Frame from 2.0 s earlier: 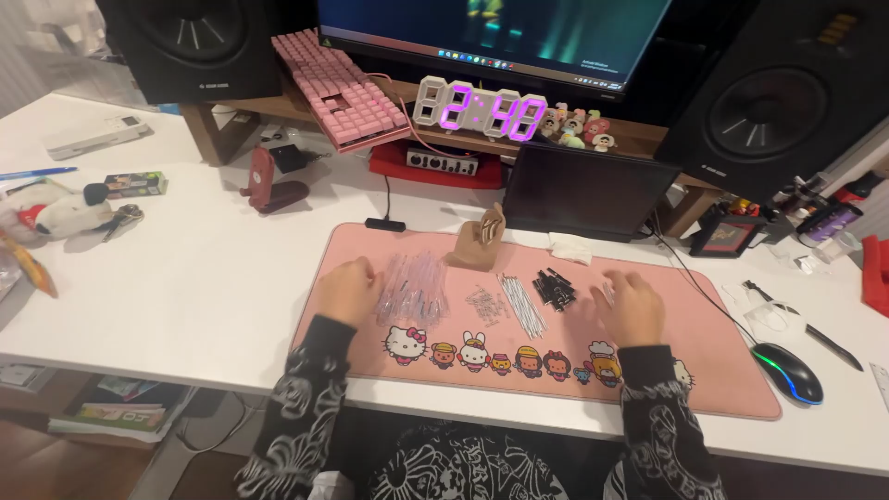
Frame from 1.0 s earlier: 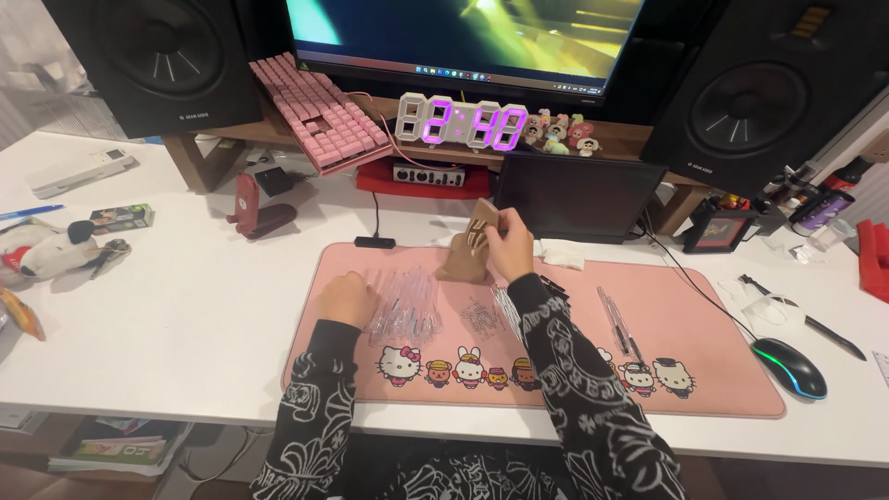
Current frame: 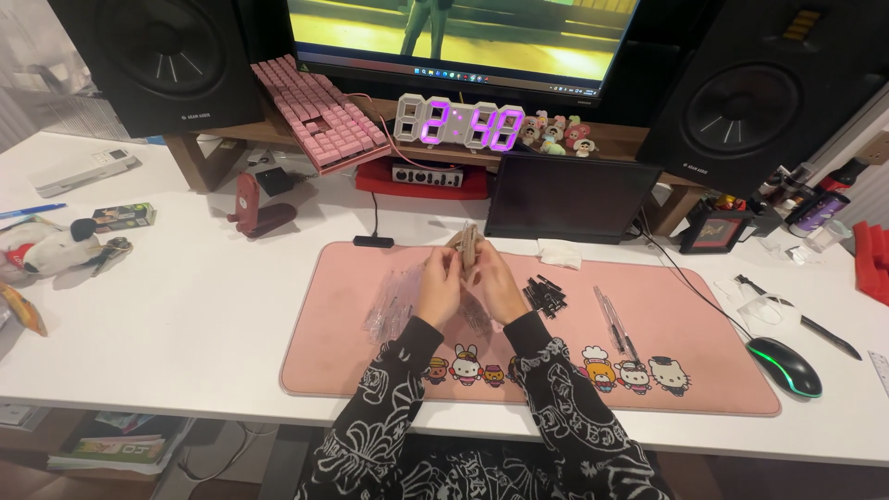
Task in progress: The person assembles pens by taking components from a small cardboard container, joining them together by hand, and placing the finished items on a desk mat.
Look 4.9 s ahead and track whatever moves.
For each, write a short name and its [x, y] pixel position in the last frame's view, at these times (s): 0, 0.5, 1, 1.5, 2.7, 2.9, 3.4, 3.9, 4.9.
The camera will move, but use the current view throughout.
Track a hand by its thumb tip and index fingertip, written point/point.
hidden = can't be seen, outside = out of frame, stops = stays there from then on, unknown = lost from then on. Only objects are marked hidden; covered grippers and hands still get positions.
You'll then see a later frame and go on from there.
small brown cardboard container: [465, 249] [461, 247] [467, 247] [468, 250] [476, 247] stops
clear plastic pen barrel: [457, 247] [472, 250] [483, 238] [473, 272] [471, 275] [471, 272] [461, 266] [461, 266] [453, 258]
left hand: [456, 255]/[459, 258] [469, 267]/[470, 256] [464, 270]/[461, 266] [475, 281]/[469, 275] [476, 282]/[471, 276] [468, 272]/[467, 273] [459, 267]/[461, 267] [460, 267]/[460, 265] [444, 254]/[447, 254]
right hand: [480, 250]/[464, 260] [476, 249]/[470, 251] [469, 251]/[465, 259] [490, 240]/[481, 241] [500, 235]/[493, 234] [508, 234]/[500, 229] [508, 228]/[501, 224] [506, 231]/[498, 229] [499, 234]/[491, 231]

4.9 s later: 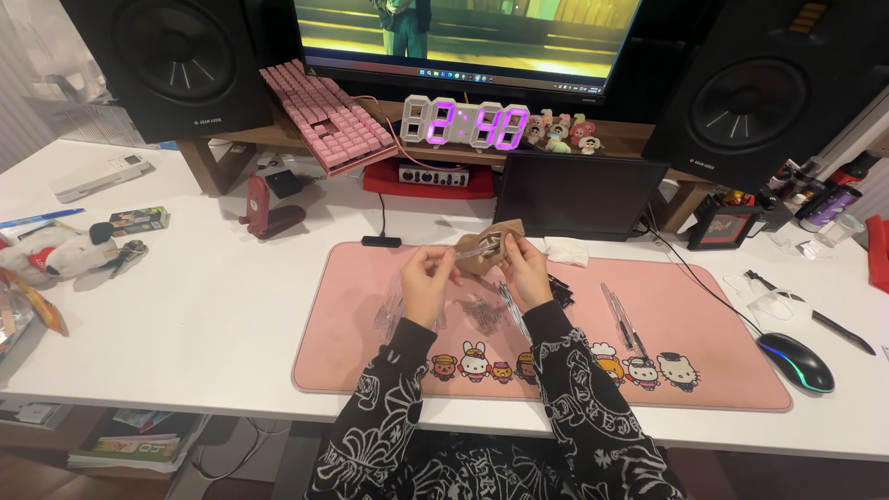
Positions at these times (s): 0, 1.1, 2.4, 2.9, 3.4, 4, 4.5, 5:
clear plastic pen barrel: [461, 256] [483, 261] [477, 278] [477, 276] [476, 275] [480, 277] [482, 275] [481, 270]
left hand: [452, 252]/[455, 252] [484, 270]/[475, 274] [486, 279]/[485, 286] [481, 278]/[478, 282] stops
right hand: [506, 232]/[498, 229] [488, 240]/[482, 240] [506, 234]/[498, 229] [492, 239]/[484, 238] [504, 236]/[493, 239] [504, 235]/[492, 238] [514, 231]/[505, 233] [507, 238]/[504, 245]

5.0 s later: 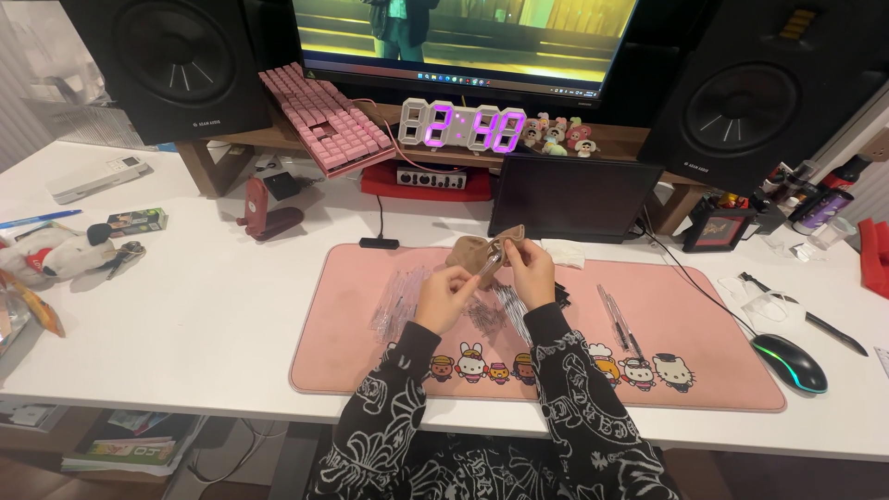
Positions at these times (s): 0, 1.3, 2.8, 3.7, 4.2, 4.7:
clear plastic pen barrel: [479, 272] [471, 271] [453, 235] [461, 233] [461, 232] [472, 243]
left hand: [478, 279]/[477, 285] [479, 276]/[474, 281] [447, 256]/[450, 263] [449, 257]/[449, 255] [450, 255]/[449, 254] [454, 254]/[449, 246]
right hand: [505, 240]/[502, 248] [497, 242]/[491, 255] [503, 246]/[512, 221] [474, 295]/[476, 291] [475, 294]/[478, 290] [496, 258]/[495, 251]

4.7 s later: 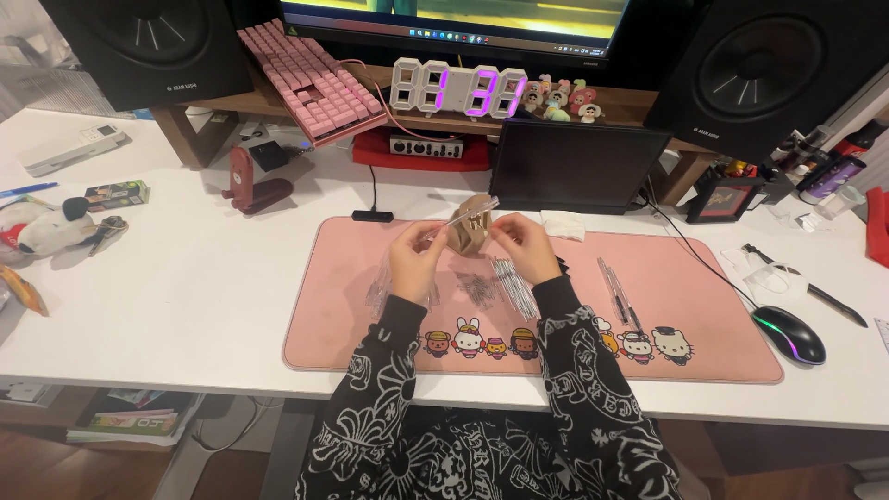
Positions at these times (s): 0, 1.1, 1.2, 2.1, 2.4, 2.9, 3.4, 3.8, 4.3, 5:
clear plastic pen barrel: [467, 215] [478, 224] [478, 223] [481, 224] [482, 226] [487, 226] [494, 232] [498, 240] [502, 238] [487, 276]
tiny metal pen spring: [490, 229] [523, 213] [523, 212] [518, 214] [519, 214] hidden hidden hidden hidden hidden
left hand: [449, 227]/[443, 218] [454, 236]/[450, 222] [454, 236]/[450, 222] [456, 237]/[452, 223] [457, 238]/[453, 224] [462, 239]/[459, 228] [470, 246]/[475, 242] [480, 256]/[489, 259] [482, 257]/[492, 259] [494, 276]/[495, 270]
right hand: [492, 230]/[491, 223] [531, 209]/[529, 206] [532, 209]/[530, 205] [527, 211]/[526, 207] [525, 213]/[523, 209] [521, 216]/[520, 211] [528, 212]/[525, 208] [530, 210]/[527, 208] [532, 211]/[526, 209] [523, 238]/[520, 233]

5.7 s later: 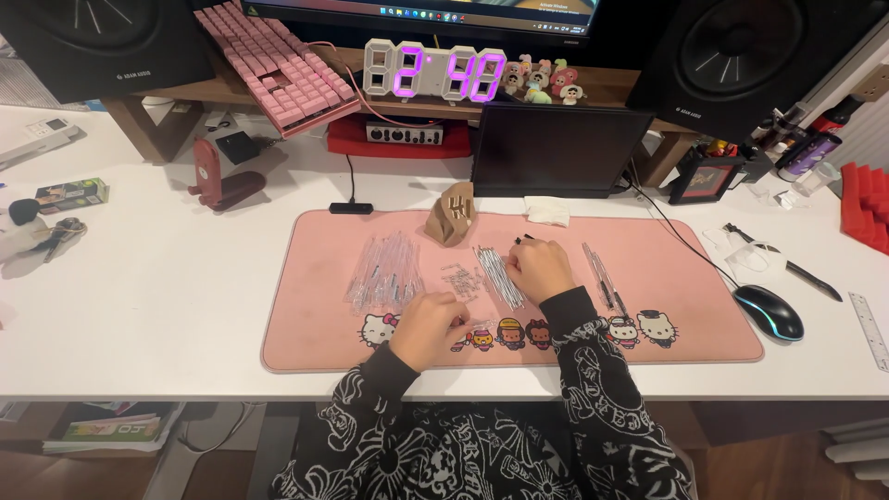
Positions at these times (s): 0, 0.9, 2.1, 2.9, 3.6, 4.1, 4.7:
thin white ink refill: hidden hidden [427, 224] [446, 192] [464, 198] stops
left hand: [468, 331]/[465, 324] [457, 293]/[456, 288] [424, 219]/[427, 221] [450, 219]/[457, 222] [464, 230]/[471, 229] [462, 233]/[464, 232] [457, 231]/[463, 230]
right hand: [510, 267]/[515, 269] [508, 264]/[511, 262] [457, 196]/[481, 187] [476, 196]/[476, 179] [463, 209]/[457, 200] [463, 209]/[458, 213] [460, 208]/[456, 210]

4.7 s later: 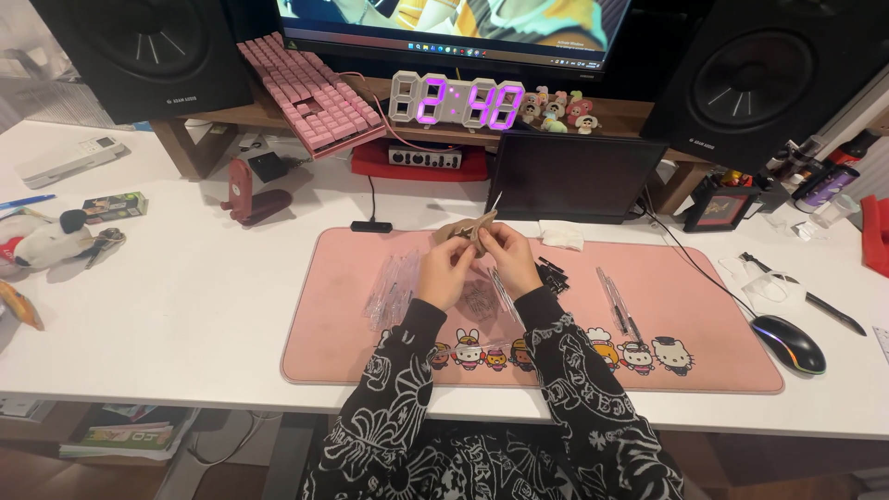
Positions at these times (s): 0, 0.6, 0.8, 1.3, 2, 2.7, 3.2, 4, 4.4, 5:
thin white ink refill: [488, 217] [481, 214] [483, 217] [478, 222] [480, 235] [483, 246] [484, 248] [490, 245] [467, 233] [458, 236]
left hand: [474, 250]/[480, 249] [468, 248]/[474, 247] [471, 249]/[476, 251] [471, 249]/[474, 251] [478, 254]/[476, 258] [483, 259]/[479, 263] [484, 260]/[481, 264] [486, 263]/[483, 267] [466, 237]/[476, 230] [471, 240]/[474, 226]
right hand: [478, 228]/[473, 230] [473, 231]/[468, 231] [474, 229]/[469, 231] [474, 229]/[467, 229] [486, 225]/[481, 223] [491, 223]/[485, 222] [491, 225]/[484, 223] [501, 220]/[492, 218] [497, 224]/[486, 223] [488, 225]/[478, 227]

